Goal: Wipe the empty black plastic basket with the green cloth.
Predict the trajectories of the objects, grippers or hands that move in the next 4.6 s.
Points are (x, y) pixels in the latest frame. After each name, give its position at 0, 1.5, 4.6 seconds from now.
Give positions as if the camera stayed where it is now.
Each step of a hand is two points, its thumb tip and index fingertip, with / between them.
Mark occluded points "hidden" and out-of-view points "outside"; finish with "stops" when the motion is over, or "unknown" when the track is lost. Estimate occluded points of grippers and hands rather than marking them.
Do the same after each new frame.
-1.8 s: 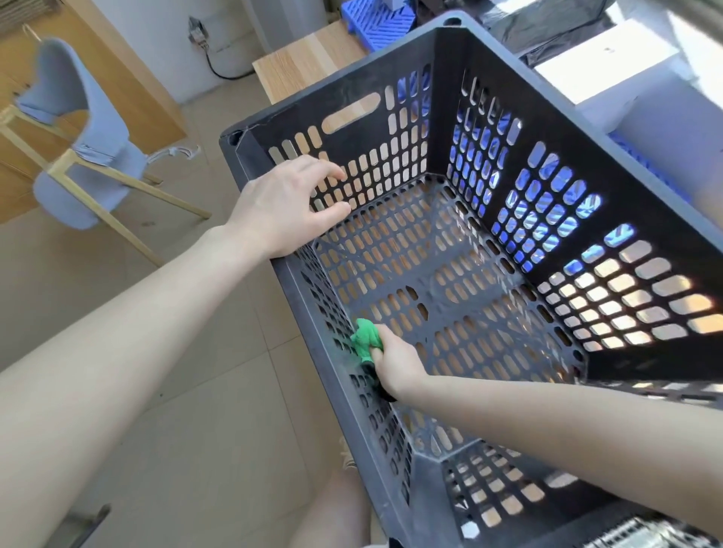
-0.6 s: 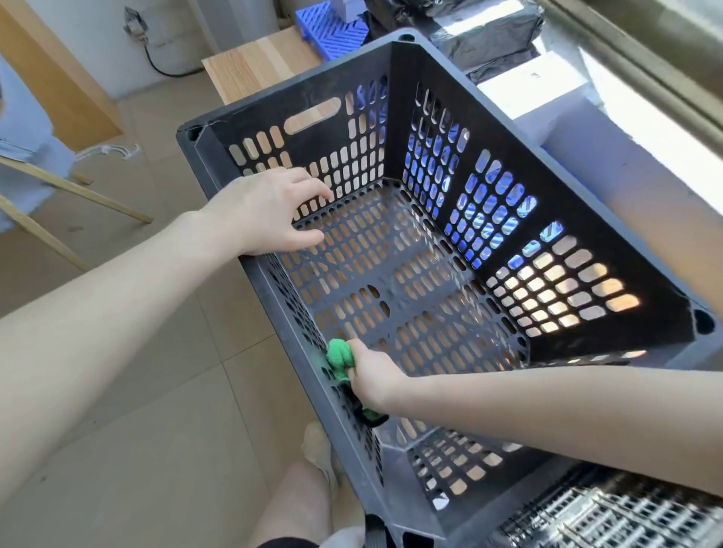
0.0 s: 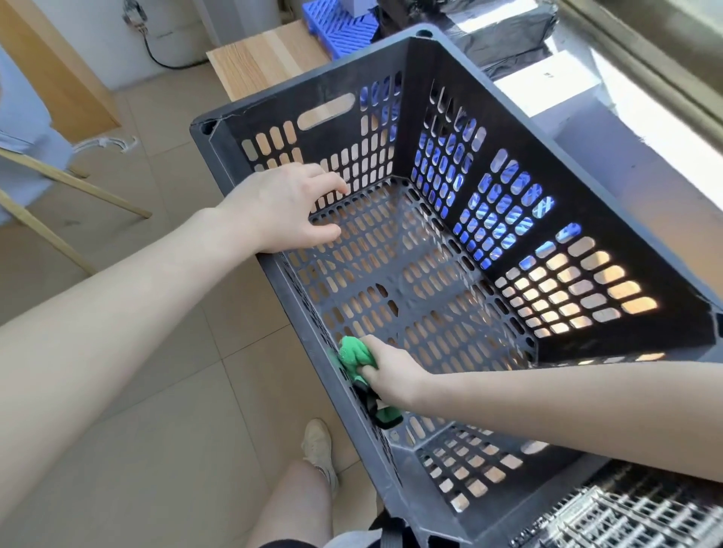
green cloth with black trim: (358, 364) (371, 389) hidden
right hand: (367, 364)/(356, 350) (388, 396)/(383, 382) unknown

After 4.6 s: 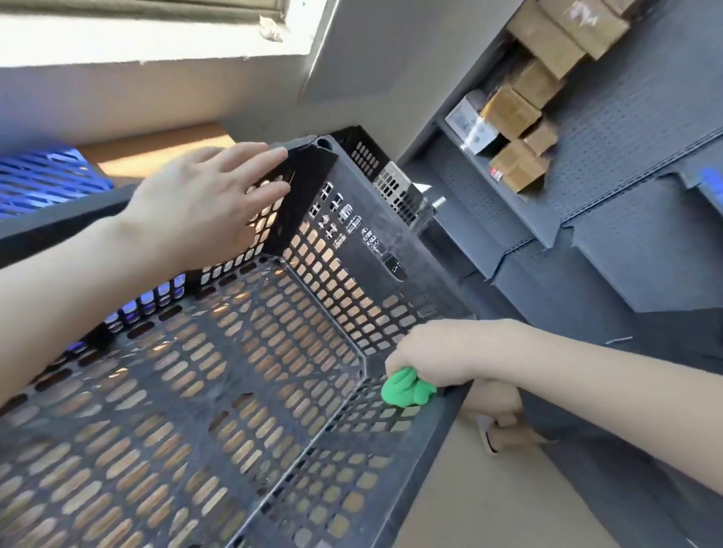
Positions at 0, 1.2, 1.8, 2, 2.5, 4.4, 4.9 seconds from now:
green cloth with black trim: hidden (378, 349) (410, 339) (409, 334) (355, 361) (254, 423) (269, 317)
black plastic basket: hidden (262, 349) (237, 366) (238, 366) (247, 346) (255, 359) (258, 357)

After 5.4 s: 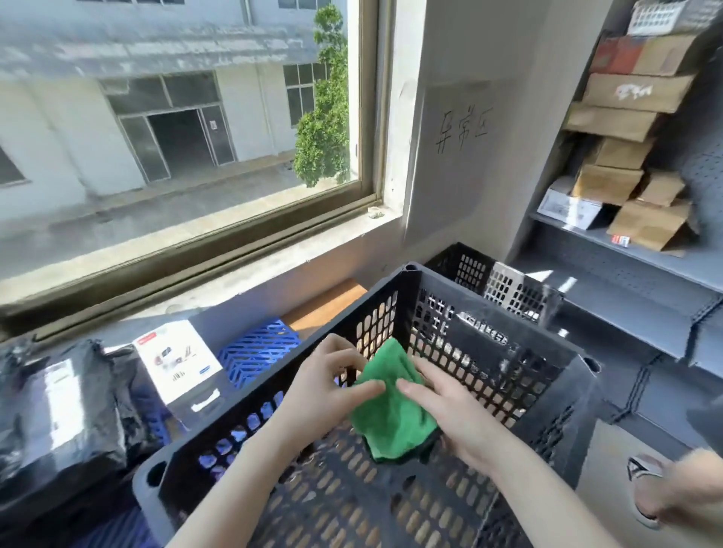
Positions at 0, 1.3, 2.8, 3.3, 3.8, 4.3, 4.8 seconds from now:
green cloth with black trim: (392, 404) (319, 403) outside outside outside outside outside
black plastic basket: (390, 452) (390, 452) (385, 460) (382, 489) stops
left hand: (386, 387)/(372, 386) (282, 404)/(268, 385) outside outside outside outside outside
right hand: (395, 382)/(386, 359) (343, 385)/(312, 362) outside outside outside outside (285, 523)/(254, 547)

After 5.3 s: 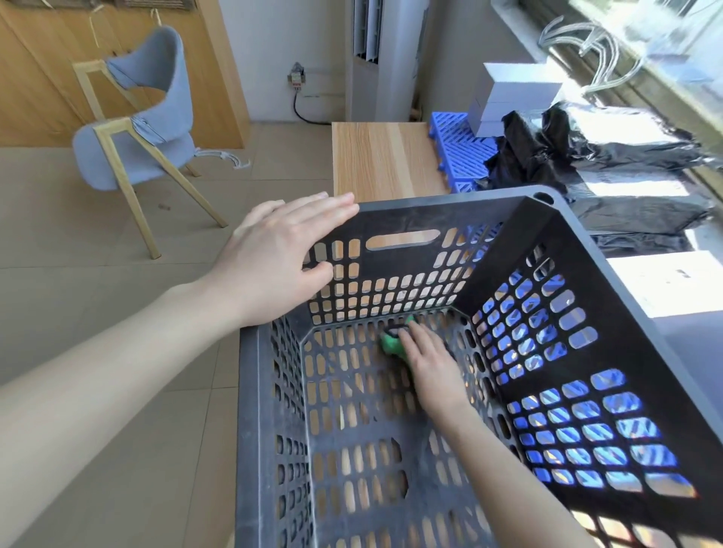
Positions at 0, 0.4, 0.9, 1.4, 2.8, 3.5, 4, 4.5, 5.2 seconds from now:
green cloth with black trim: (394, 340) (401, 338) (375, 358) (327, 370) (393, 356) (463, 364) (325, 402) (456, 376) (456, 392)
black plastic basket: (429, 407) (435, 412) (441, 414) (438, 419) (438, 421) (436, 419) (437, 425) (438, 430) (443, 436)
right hand: (425, 376)/(413, 334) (397, 383)/(390, 346) (362, 372)/(377, 343) (348, 405)/(331, 360) (397, 394)/(398, 352) (483, 410)/(475, 364) (355, 437)/(337, 396) (462, 423)/(461, 379) (486, 434)/(474, 390)

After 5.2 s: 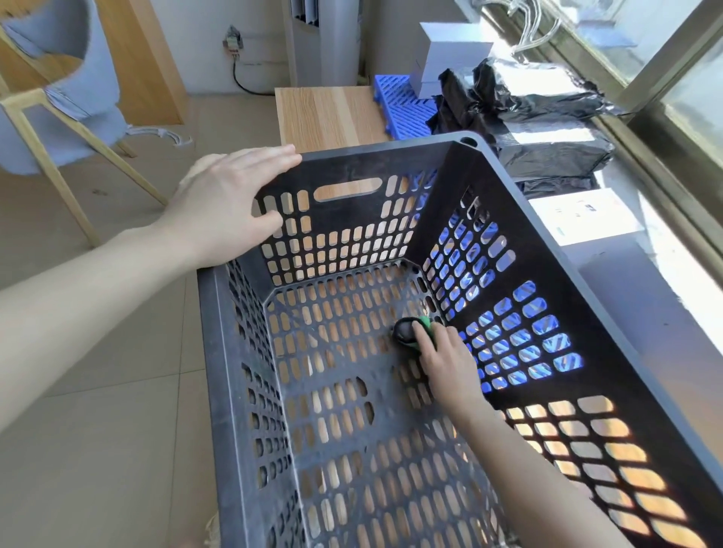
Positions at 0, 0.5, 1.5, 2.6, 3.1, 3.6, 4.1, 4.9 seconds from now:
green cloth with black trim: (411, 331) (304, 369) (305, 391) (310, 407) (374, 387) (371, 363) (347, 349) (410, 331)
black plastic basket: (398, 362) (399, 366) (401, 372) (411, 392) (408, 394) (406, 389) (392, 411) (384, 448)
left hand: (277, 208)/(297, 153) (280, 207)/(299, 152) (298, 222)/(325, 170) (299, 253)/(304, 259) (375, 250)/(405, 255) (522, 253)/(561, 262) (484, 269)/(545, 292) (583, 390)/(643, 448)
right hand: (438, 363)/(426, 326) (320, 415)/(303, 368) (328, 443)/(306, 395) (322, 457)/(301, 410) (389, 395)/(384, 376) (349, 393)/(368, 358) (341, 364)/(369, 352) (383, 318)/(402, 327)

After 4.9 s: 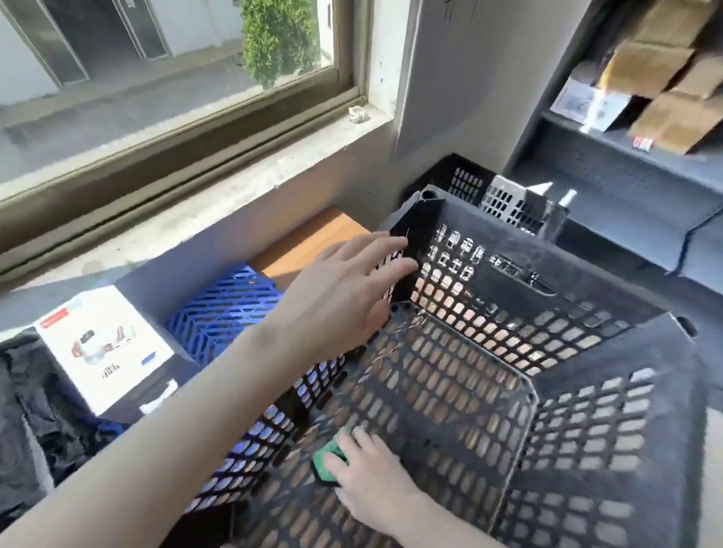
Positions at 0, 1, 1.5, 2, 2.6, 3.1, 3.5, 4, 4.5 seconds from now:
green cloth with black trim: (329, 462) (472, 434) (385, 396) (438, 391) (488, 389) (383, 345) (483, 362) (462, 342) (413, 306)
black plastic basket: (435, 418) (445, 441) (435, 444) (438, 437) (439, 430) (443, 432) (443, 430) (446, 427) (450, 424)
left hand: (378, 302)/(406, 265) (417, 278)/(436, 240) (409, 278)/(428, 246) (409, 279)/(425, 250) (409, 279)/(423, 253) (401, 285)/(410, 266) (404, 285)/(403, 271) stops
right hand: (334, 505)/(330, 474) (445, 461)/(461, 440) (380, 435)/(387, 398) (410, 416)/(430, 390) (480, 422)/(490, 386) (380, 369)/(383, 339) (485, 392)/(487, 360) (447, 355)/(464, 336) (396, 319)/(401, 297)

